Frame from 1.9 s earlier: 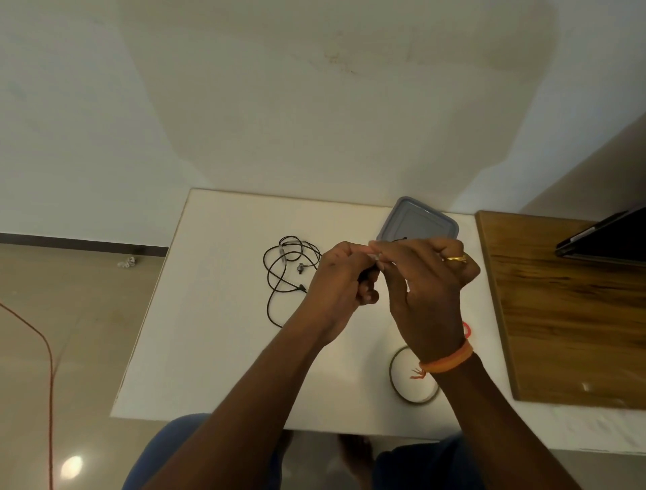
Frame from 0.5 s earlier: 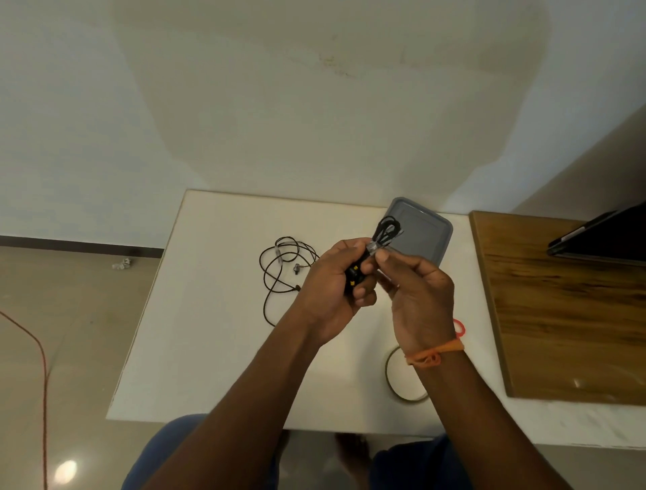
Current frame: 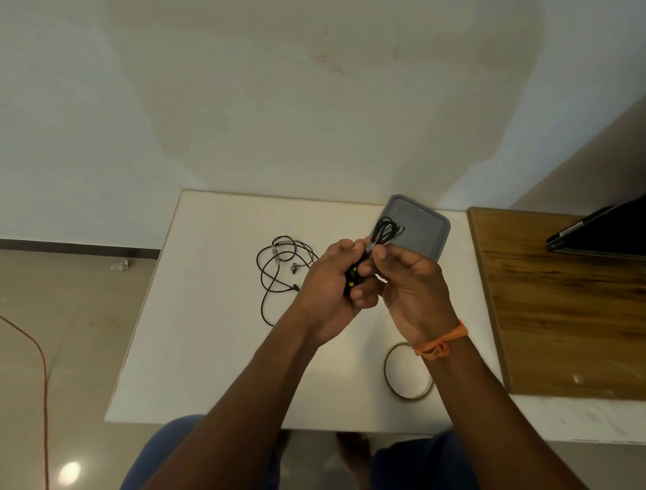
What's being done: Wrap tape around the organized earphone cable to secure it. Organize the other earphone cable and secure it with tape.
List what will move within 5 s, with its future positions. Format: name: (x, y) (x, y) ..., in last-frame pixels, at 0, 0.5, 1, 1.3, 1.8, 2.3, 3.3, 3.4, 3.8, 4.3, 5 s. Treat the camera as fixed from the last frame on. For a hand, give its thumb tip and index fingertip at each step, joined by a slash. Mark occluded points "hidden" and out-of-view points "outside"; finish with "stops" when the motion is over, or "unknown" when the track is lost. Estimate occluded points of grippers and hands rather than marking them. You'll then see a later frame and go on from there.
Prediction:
black earphones bundled with tape: (370, 251) (372, 254) (379, 283) (377, 293) (375, 308) stops
black earphones with silver earbuds: (284, 267) (284, 267) (284, 267) (284, 267) (287, 273) (307, 327) (310, 365) (310, 346) (314, 383) (333, 340) (330, 369)
left hand: (363, 246)/(366, 252) (368, 250)/(388, 259) (344, 269)/(337, 281) (321, 303)/(314, 285) (298, 302)/(308, 295) (311, 267)/(314, 268) (310, 302)/(309, 311) (291, 304)/(295, 313) (311, 315)/(319, 323) (307, 319)/(310, 330) (320, 298)/(334, 312)
right hand: (378, 251)/(365, 251) (379, 251)/(365, 252) (378, 279)/(387, 292) (373, 287)/(383, 279) (404, 276)/(390, 271) (339, 269)/(316, 269) (365, 277)/(348, 262) (389, 253)/(380, 242) (322, 319)/(310, 267) (415, 258)/(407, 265) (340, 295)/(326, 298)

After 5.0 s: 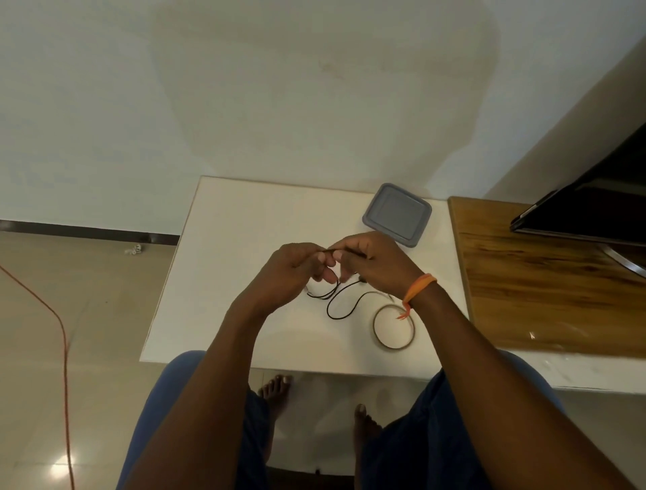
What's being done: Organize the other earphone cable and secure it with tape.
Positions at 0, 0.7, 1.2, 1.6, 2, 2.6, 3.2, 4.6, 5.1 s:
black earphones with silver earbuds: (331, 286) (327, 292) (332, 277) (316, 272) (336, 276) (340, 263) (309, 256) (308, 245) (352, 282)
left hand: (322, 254)/(333, 266) (338, 255)/(365, 272) (345, 255)/(364, 215) (268, 213)/(271, 165) (334, 241)/(342, 273) (348, 235)/(359, 272) (317, 199)/(335, 190) (301, 228)/(315, 197) (357, 245)/(365, 279)
right hand: (338, 252)/(327, 255) (338, 245)/(325, 245) (337, 247)/(333, 263) (317, 265)/(305, 270) (347, 241)/(338, 241) (345, 225)/(343, 222) (311, 258)/(305, 268) (312, 262)/(308, 263) (340, 242)/(338, 238)

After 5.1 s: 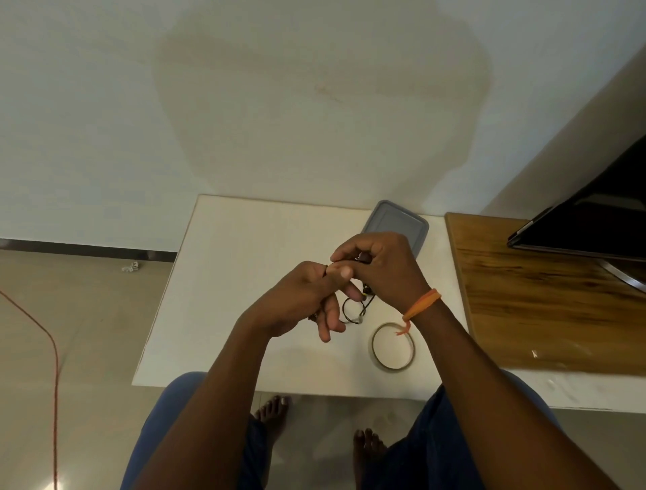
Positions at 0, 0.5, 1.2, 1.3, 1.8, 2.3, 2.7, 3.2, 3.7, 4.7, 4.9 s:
black earphones with silver earbuds: (348, 303) (289, 244) (332, 274) (331, 267) (327, 263) (288, 225) (317, 260) (321, 274) (321, 276) (305, 250) (316, 254)
left hand: (353, 265)/(362, 300) (239, 188)/(284, 171) (332, 236)/(350, 295) (354, 248)/(355, 298) (312, 211)/(370, 222) (306, 221)/(307, 206) (336, 252)/(338, 285) (330, 233)/(351, 281) (300, 218)/(345, 248) (268, 213)/(295, 268) (283, 210)/(315, 264)
right hand: (336, 261)/(334, 258) (317, 261)/(311, 280) (342, 265)/(337, 258) (344, 254)/(338, 248) (341, 246)/(325, 255) (312, 281)/(310, 288) (346, 266)/(338, 263) (340, 234)/(331, 241) (341, 253)/(320, 270) (323, 253)/(309, 275) (332, 256)/(320, 263)

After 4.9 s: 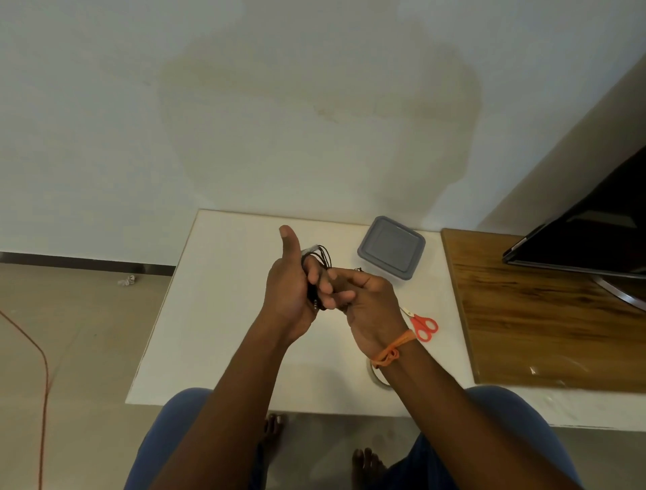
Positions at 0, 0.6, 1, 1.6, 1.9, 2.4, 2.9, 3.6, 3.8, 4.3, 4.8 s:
black earphones with silver earbuds: (316, 271) (313, 272) (329, 261) (310, 259) (318, 256) (321, 256) (336, 270) (343, 290) (345, 290) (342, 296) (331, 284)
left hand: (284, 227)/(315, 281) (277, 238)/(310, 262) (313, 248)/(339, 251) (297, 245)/(327, 259) (307, 245)/(339, 260) (310, 243)/(334, 256) (307, 247)/(311, 219) (339, 286)/(341, 289) (333, 296)/(340, 305) (344, 282)/(345, 316) (327, 278)/(333, 299)
right hand: (331, 272)/(319, 279) (325, 267)/(320, 271) (328, 270)/(324, 273) (316, 282)/(299, 279) (322, 285)/(311, 288) (318, 277)/(311, 268) (348, 272)/(345, 278) (343, 294)/(335, 299) (342, 294)/(341, 287) (348, 293)/(346, 289) (416, 321)/(416, 319)

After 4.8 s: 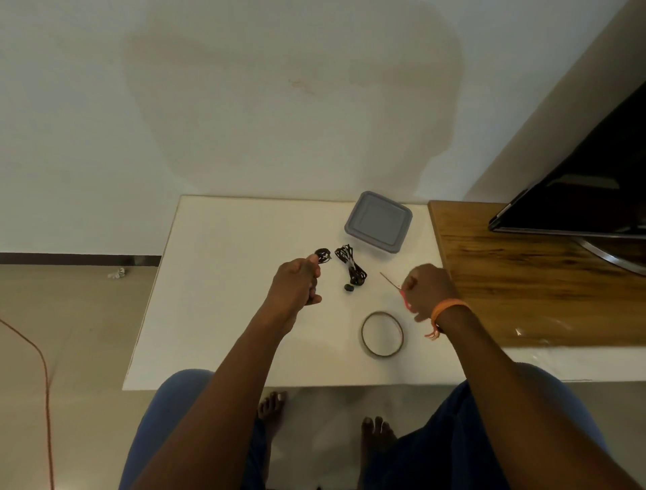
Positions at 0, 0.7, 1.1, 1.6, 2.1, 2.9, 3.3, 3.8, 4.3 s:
black earphones with silver earbuds: (318, 261) (296, 250) (304, 242) (304, 249) (312, 257) (311, 258) (318, 259) (322, 267) (315, 261)
roll of clear tape: (383, 334) (342, 283) (369, 269) (361, 275) (358, 274) (363, 260) (376, 267) (378, 283) (370, 271)
left hand: (314, 255)/(320, 276) (276, 231)/(300, 265) (340, 273)/(321, 268) (347, 276)/(318, 273) (347, 287)/(322, 283) (345, 288)/(331, 292) (353, 292)/(328, 292) (358, 297)/(336, 299) (351, 291)/(329, 293)
right hand: (404, 293)/(405, 291) (354, 261)/(355, 256) (371, 241)/(377, 232) (360, 259)/(360, 229) (355, 256)/(353, 248) (348, 273)/(360, 218) (365, 253)/(366, 225) (371, 258)/(364, 232) (352, 282)/(357, 229)

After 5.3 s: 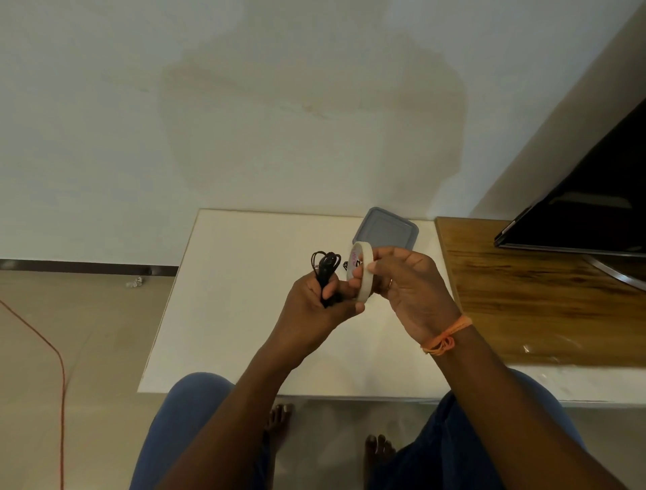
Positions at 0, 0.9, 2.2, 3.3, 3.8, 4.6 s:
black earphones with silver earbuds: (326, 275) (300, 274) (304, 254) (311, 258) stops
roll of clear tape: (360, 272) (345, 264) (363, 275) (362, 276) (359, 285) (358, 283)
left hand: (359, 303)/(339, 303) (344, 277)/(319, 287) (345, 274)/(307, 277) (347, 293)/(311, 281) (344, 302)/(312, 292) (344, 297)/(307, 286)
right hand: (371, 266)/(362, 258) (358, 263)/(345, 266) (384, 258)/(380, 269) (381, 269)/(383, 284) (363, 274)/(358, 288) (364, 272)/(349, 272)

